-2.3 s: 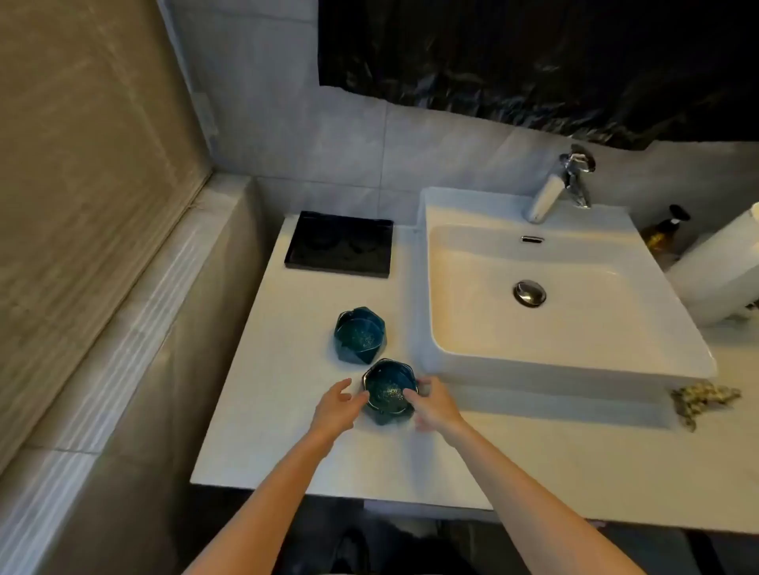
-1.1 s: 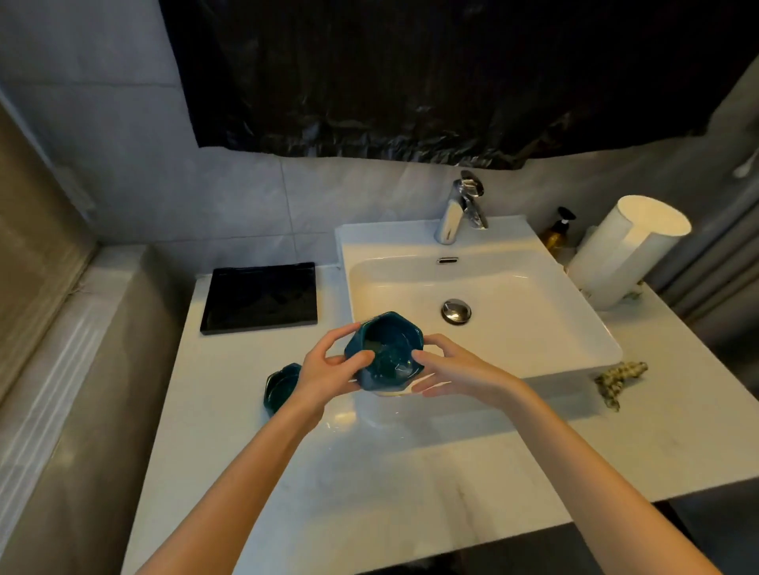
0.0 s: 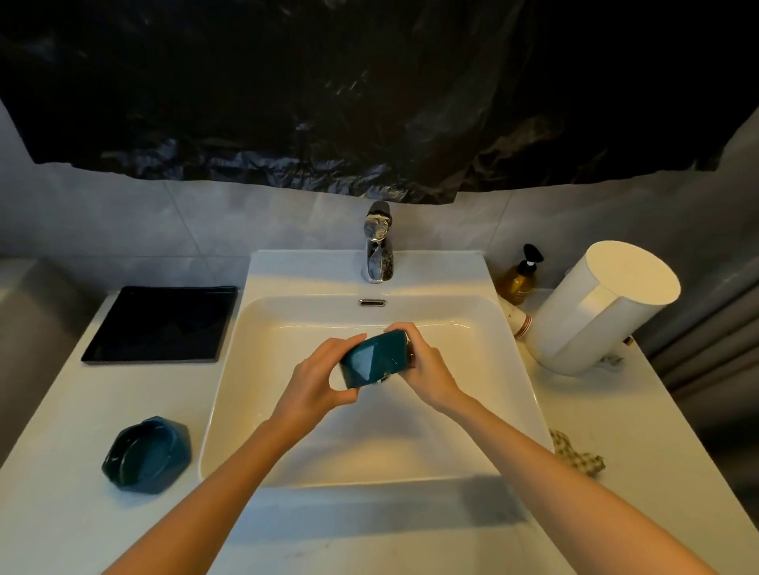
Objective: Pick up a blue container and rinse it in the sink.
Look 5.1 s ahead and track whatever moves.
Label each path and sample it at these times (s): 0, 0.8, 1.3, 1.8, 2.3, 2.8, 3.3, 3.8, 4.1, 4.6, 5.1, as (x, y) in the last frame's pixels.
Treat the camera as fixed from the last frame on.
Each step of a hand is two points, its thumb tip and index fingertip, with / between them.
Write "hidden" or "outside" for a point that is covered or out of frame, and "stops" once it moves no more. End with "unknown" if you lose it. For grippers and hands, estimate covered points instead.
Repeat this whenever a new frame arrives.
teal hexagonal ceramic container: (376, 358) (353, 353) (367, 323) (375, 315) (374, 315) (362, 321) (362, 317) (377, 327) (373, 322) (367, 321) (366, 322)
left hand: (365, 391)/(363, 335) (342, 360)/(331, 341) (353, 327)/(346, 315) (361, 317)/(354, 303) (356, 318)/(356, 305) (347, 317)/(343, 302) (351, 317)/(346, 296) (362, 324)/(361, 305) (359, 323)/(354, 296) (355, 322)/(346, 290) (352, 320)/(344, 294)
right hand: (387, 362)/(386, 332) (414, 288)/(410, 273) (369, 243)/(365, 206) (368, 232)/(364, 196) (394, 236)/(404, 205) (398, 322)/(386, 299) (383, 345)/(357, 325) (375, 353)/(358, 314) (373, 353)/(356, 338) (390, 354)/(368, 342) (372, 358)/(362, 347)

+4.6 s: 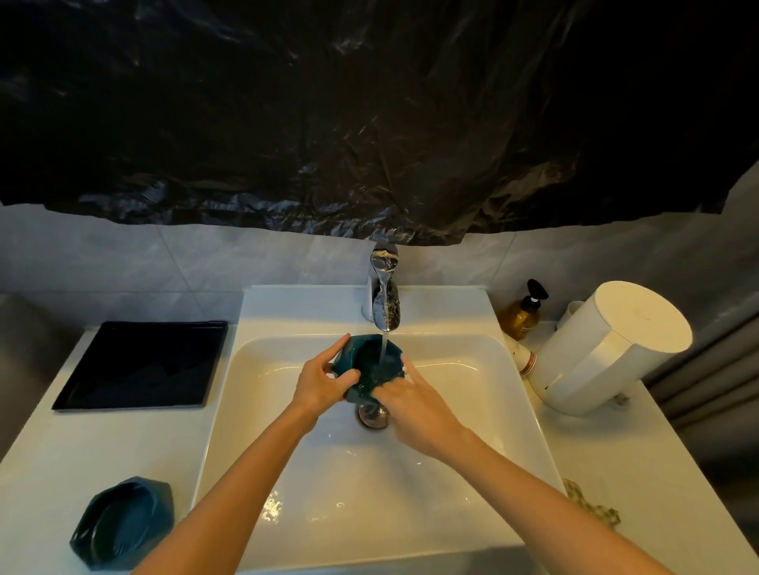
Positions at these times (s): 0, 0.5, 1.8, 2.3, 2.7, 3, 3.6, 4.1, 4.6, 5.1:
left hand: (357, 369)/(347, 334) (354, 367)/(344, 337) (358, 369)/(345, 342) (354, 359)/(348, 341) (346, 356)/(340, 331) (347, 348)/(353, 331) (357, 350)/(366, 349) (364, 357)/(363, 359) (355, 362)/(367, 340) (353, 357)/(367, 339)
right hand: (394, 404)/(371, 390) (375, 409)/(365, 396) (381, 363)/(381, 367) (385, 372)/(370, 350) (377, 380)/(374, 348) (379, 353)/(375, 352) (380, 367)/(370, 360) (380, 358)/(381, 361) (375, 363)/(373, 359) (379, 351)/(376, 358)

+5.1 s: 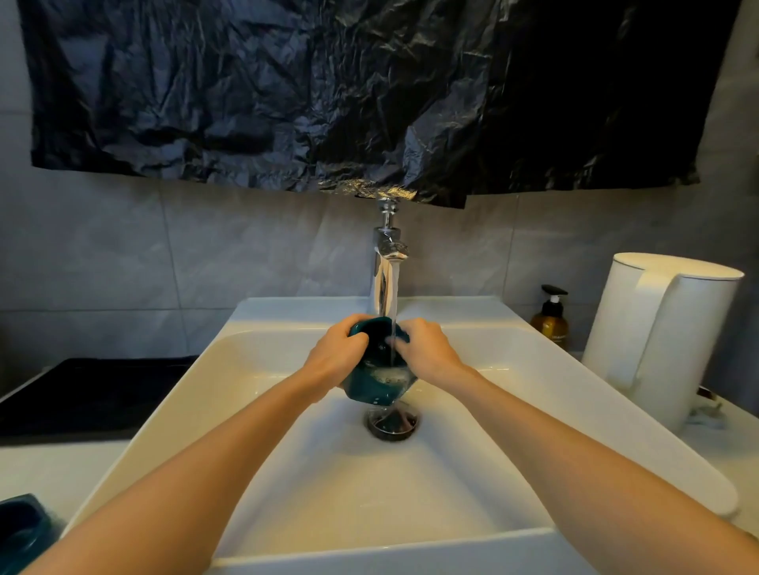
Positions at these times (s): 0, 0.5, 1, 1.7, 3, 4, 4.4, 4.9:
teal hexagonal ceramic container: (378, 362) (372, 353) (382, 356) (383, 383) (409, 341) (395, 328) stops
left hand: (359, 333)/(375, 316) (369, 324)/(365, 317) (357, 348)/(375, 321) (367, 364)/(386, 348) (389, 347)/(396, 334) (393, 325)/(386, 327) (380, 313)/(374, 315) (383, 348)/(390, 327)
right hand: (390, 334)/(387, 343) (395, 344)/(385, 344) (387, 365)/(397, 355) (387, 350)/(408, 366) (424, 311)/(412, 304) (423, 322)/(417, 302) (393, 340)/(406, 314) (381, 338)/(404, 308)

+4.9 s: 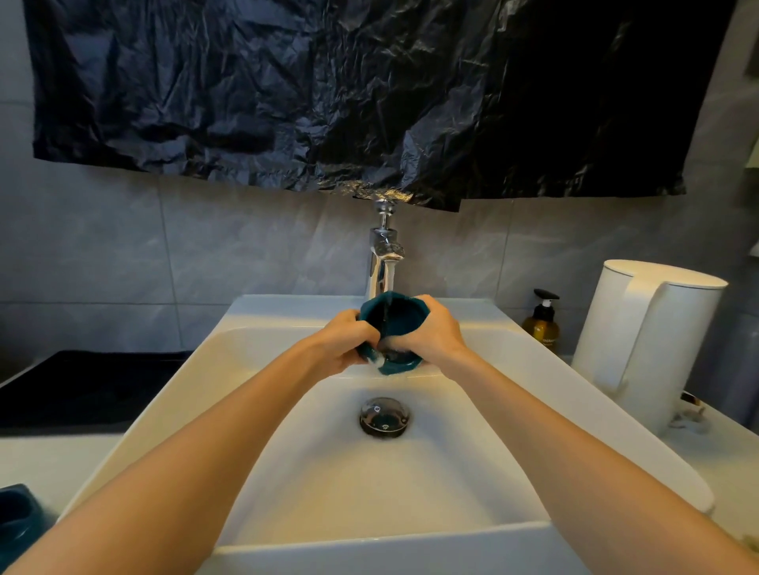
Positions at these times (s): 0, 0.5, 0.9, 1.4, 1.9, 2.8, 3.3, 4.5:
teal hexagonal ceramic container: (393, 332) (390, 328) (388, 335) (373, 338) (406, 316) (400, 325) (395, 329) (394, 321)
left hand: (377, 347)/(384, 327) (383, 323)/(388, 318) (379, 309)/(386, 309) (351, 313)/(372, 300) (387, 302)/(397, 305) (403, 281)/(409, 294) (389, 285)/(396, 297) (393, 278)/(404, 287)
right hand: (375, 337)/(399, 309) (383, 307)/(402, 301) (385, 347)/(398, 321) (379, 339)/(380, 321) (417, 321)/(430, 306) (402, 282)/(378, 316) (394, 290)/(372, 315) (398, 278)/(369, 306)

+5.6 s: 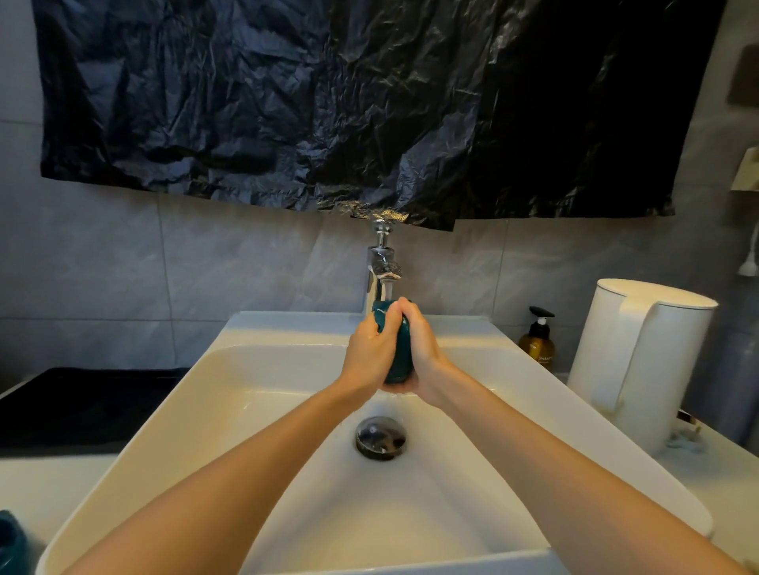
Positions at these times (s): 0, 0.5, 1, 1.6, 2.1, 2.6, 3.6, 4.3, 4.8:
teal hexagonal ceramic container: (394, 341) (383, 346) (389, 339) (383, 345) (377, 340) (394, 344) (380, 340) (390, 335) (387, 342)
left hand: (396, 303)/(405, 321) (379, 298)/(391, 316) (379, 292)/(389, 306) (369, 295)/(386, 315) (376, 292)/(388, 306) (405, 306)/(413, 319) (378, 292)/(391, 310) (389, 295)/(396, 311) (378, 298)/(397, 314)
right hand: (392, 302)/(369, 327) (373, 303)/(375, 299) (391, 300)/(364, 322) (384, 301)/(367, 316) (375, 309)/(377, 288) (391, 307)/(370, 332) (376, 306)/(377, 293) (388, 293)/(368, 311) (387, 299)/(384, 295)

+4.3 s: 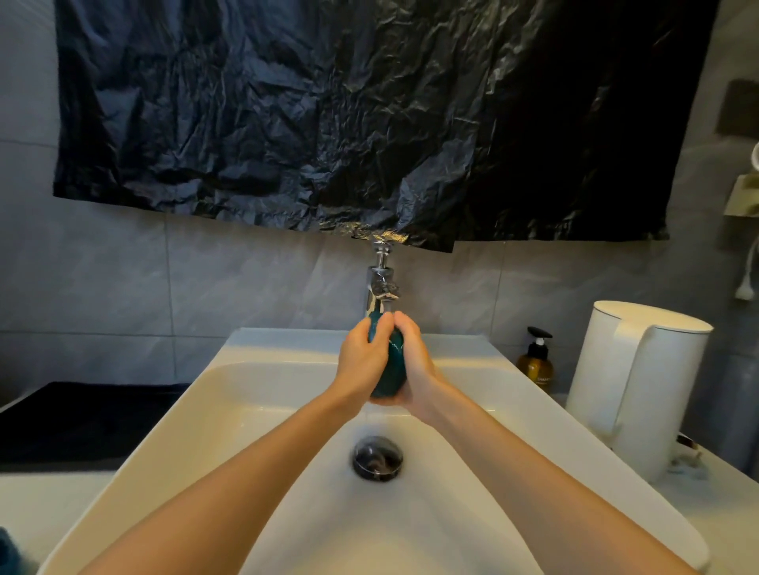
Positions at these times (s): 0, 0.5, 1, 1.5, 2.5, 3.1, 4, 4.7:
teal hexagonal ceramic container: (388, 354) (384, 361) (387, 355) (375, 360) (378, 358) (374, 364) (365, 368) (364, 362)
left hand: (387, 315)/(394, 330) (376, 317)/(395, 334) (385, 310)/(398, 322) (381, 306)/(394, 327) (371, 308)/(382, 327) (367, 317)/(374, 337) (363, 322)/(373, 339) (360, 326)/(368, 342)
right hand: (386, 313)/(367, 330) (385, 319)/(383, 315) (386, 315)/(378, 313) (367, 337)/(374, 307) (387, 312)/(373, 323) (374, 316)/(372, 327) (379, 315)/(359, 328) (377, 319)/(360, 339)

